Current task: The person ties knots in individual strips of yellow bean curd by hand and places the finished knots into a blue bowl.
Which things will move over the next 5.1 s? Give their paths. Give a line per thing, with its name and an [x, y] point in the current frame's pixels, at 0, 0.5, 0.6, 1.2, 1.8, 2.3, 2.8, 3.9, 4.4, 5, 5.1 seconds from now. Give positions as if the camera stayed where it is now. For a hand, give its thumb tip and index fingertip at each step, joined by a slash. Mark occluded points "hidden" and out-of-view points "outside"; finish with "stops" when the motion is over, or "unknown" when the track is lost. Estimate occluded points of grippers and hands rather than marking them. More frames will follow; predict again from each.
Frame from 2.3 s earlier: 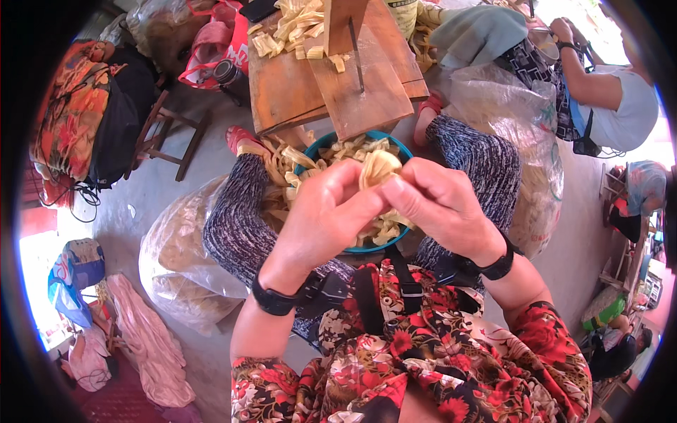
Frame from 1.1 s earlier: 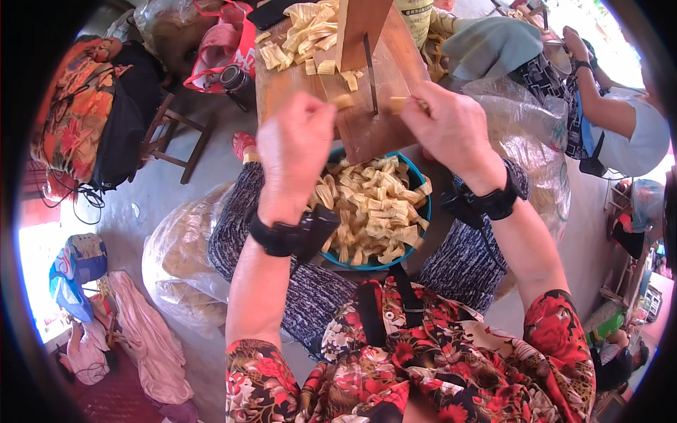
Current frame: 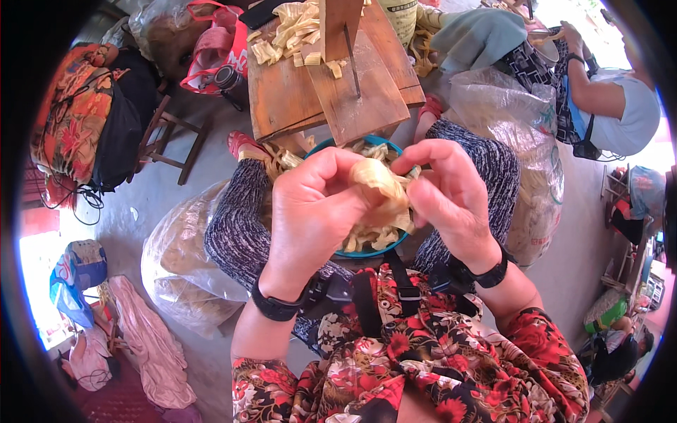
yellow bean curd strip: [379, 180] [386, 183] [384, 180] [389, 200] [361, 84] [371, 117] [374, 202] [388, 205] [367, 204] [358, 98] [376, 100]
left hand: [374, 182]/[375, 171] [376, 188]/[394, 199] [381, 186]/[389, 200] [354, 209]/[351, 199] [340, 90]/[328, 103] [367, 135]/[360, 129] [368, 195]/[373, 187] [353, 212]/[351, 203] [343, 206]/[337, 197] [346, 96]/[341, 115] [368, 118]/[366, 127]
right hand: [410, 181]/[410, 156] [405, 189]/[397, 144] [414, 179]/[414, 166] [407, 174]/[388, 202] [384, 87]/[393, 87] [402, 100]/[389, 113] [408, 185]/[400, 203] [434, 191]/[428, 219] [400, 194]/[407, 225] [384, 97]/[393, 98] [396, 100]/[388, 106]

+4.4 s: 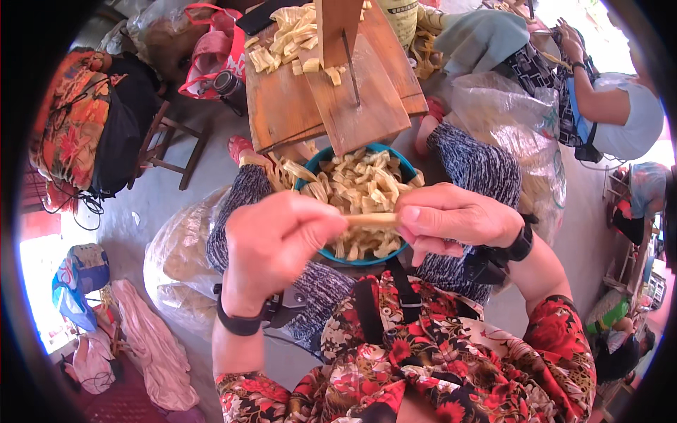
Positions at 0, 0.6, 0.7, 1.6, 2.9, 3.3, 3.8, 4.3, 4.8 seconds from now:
yellow bean curd strip: [370, 220] [360, 107] [380, 110] [383, 188] [368, 203] [357, 91] [397, 136] [369, 208] [382, 192]
left hand: [345, 222]/[339, 212] [348, 104]/[343, 124] [371, 130]/[370, 138] [377, 199]/[378, 189] [343, 202]/[336, 195] [335, 92]/[326, 103] [345, 187]/[354, 181] [362, 205]/[361, 190] [366, 196]/[371, 173]
right hand: [405, 210]/[411, 240] [388, 106]/[397, 106] [401, 111]/[393, 116] [409, 208]/[414, 166] [398, 207]/[406, 232] [383, 85]/[390, 85] [448, 109]/[429, 114] [391, 191]/[392, 204] [403, 195]/[390, 159]

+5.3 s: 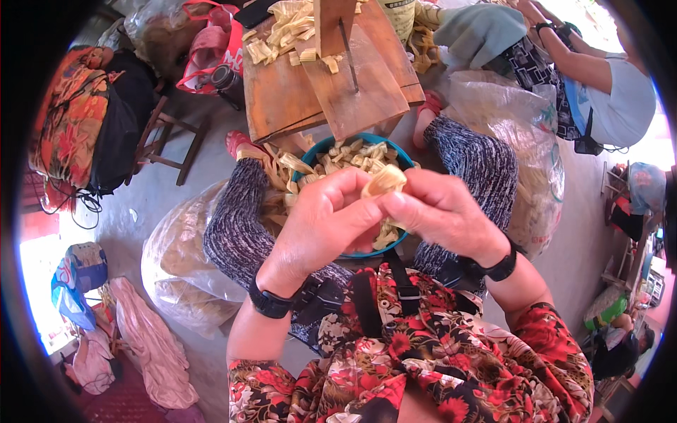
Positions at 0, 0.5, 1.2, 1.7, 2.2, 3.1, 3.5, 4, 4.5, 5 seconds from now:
yellow bean curd strip: [384, 181] [390, 187] [356, 111] [337, 100] [354, 227] [376, 202] [375, 174] [386, 220] [355, 78] [387, 112]
left hand: [386, 201]/[387, 198] [356, 211]/[351, 199] [332, 119]/[326, 123] [328, 106]/[321, 120] [362, 185]/[359, 195] [352, 181]/[369, 172] [386, 188]/[391, 198] [369, 227]/[370, 214] [333, 77]/[320, 90] [340, 163]/[343, 151]
right hand: [392, 199]/[395, 214] [422, 118]/[400, 146] [385, 110]/[392, 112] [380, 103]/[403, 113] [400, 223]/[388, 234] [398, 198]/[374, 150] [401, 188]/[396, 209] [387, 209]/[380, 249] [378, 74]/[389, 71] [447, 72]/[427, 93]

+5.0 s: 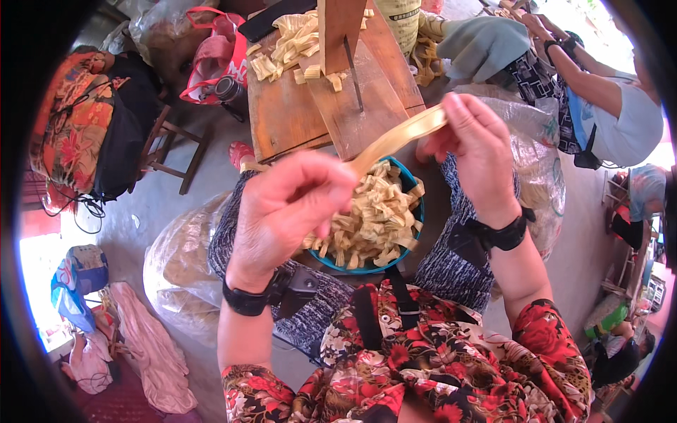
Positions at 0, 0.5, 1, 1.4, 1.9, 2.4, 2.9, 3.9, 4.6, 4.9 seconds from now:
yellow bean curd strip: [394, 137] [372, 227] [382, 220] [379, 210] [383, 225] [369, 258] [385, 222] [369, 268] [356, 270] [358, 270]
left hand: [347, 189]/[350, 176] [369, 214]/[370, 190] [364, 217]/[363, 191] [382, 219]/[394, 229] [346, 237]/[341, 231] [349, 265]/[340, 262] [371, 258]/[381, 228] [362, 280]/[364, 259] [348, 274]/[356, 274] [336, 275]/[333, 274]
right hand: [454, 96]/[433, 117] [384, 194]/[384, 203] [403, 215]/[387, 174] [408, 208]/[406, 193] [437, 189]/[418, 212] [391, 258]/[402, 278] [384, 242]/[374, 245] [370, 279]/[380, 270] [370, 287]/[382, 276] [385, 286]/[396, 277]

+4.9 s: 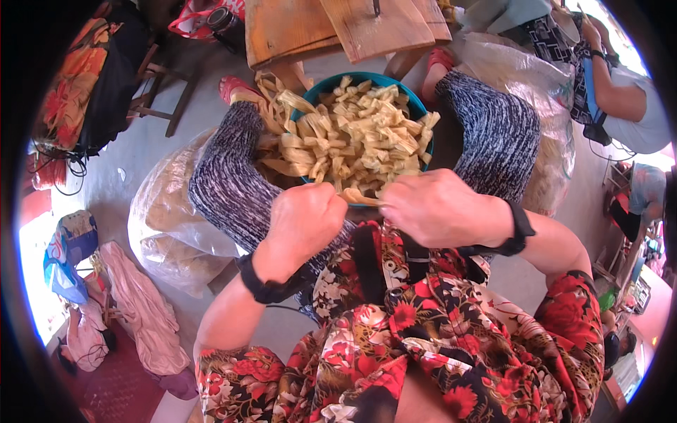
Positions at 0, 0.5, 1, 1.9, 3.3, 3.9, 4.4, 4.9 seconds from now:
yellow bean curd strip: [362, 198] [392, 169] [382, 27] hidden hidden hidden hidden hidden
yellow bean curd strip: hidden hidden hidden hidden [161, 111] [189, 155] [269, 162] [292, 143]
left hand: [335, 205]/[331, 204] [391, 171]/[390, 201] [361, 27]/[356, 41] [299, 105]/[300, 99] [53, 191]/[56, 165] [59, 185]/[58, 152] [187, 115]/[194, 89] [305, 203]/[327, 187]
right hand: [393, 217]/[406, 207] [419, 180]/[423, 169] [412, 34]/[417, 40] [381, 127]/[386, 125] [331, 122]/[335, 123] [352, 88]/[365, 102] [362, 124]/[377, 148] [342, 180]/[306, 93]

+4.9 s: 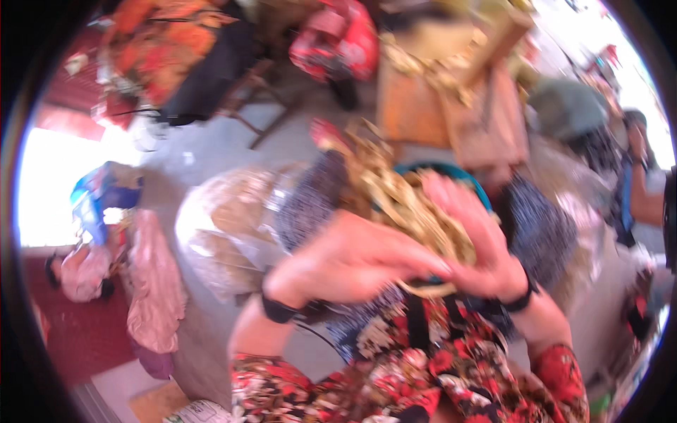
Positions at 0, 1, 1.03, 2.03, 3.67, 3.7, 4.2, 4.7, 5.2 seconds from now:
yellow bean curd strip: [418, 227] [478, 226] [476, 230] [474, 234] [483, 144] [483, 136] [497, 164] [472, 225] [483, 221]
left hand: [415, 272]/[436, 267] [448, 244]/[446, 244] [454, 246]/[449, 246] [460, 237]/[462, 226] [462, 146]/[451, 151] [465, 133]/[451, 141] [489, 175]/[486, 174] [472, 219]/[474, 198] [476, 223]/[479, 196]
right hand: [439, 262]/[438, 196] [533, 207]/[521, 220] [530, 228]/[516, 237] [480, 230]/[485, 194] [508, 154]/[506, 163] [507, 142]/[508, 145] [533, 152]/[516, 160] [499, 212]/[493, 218] [501, 221]/[501, 187]

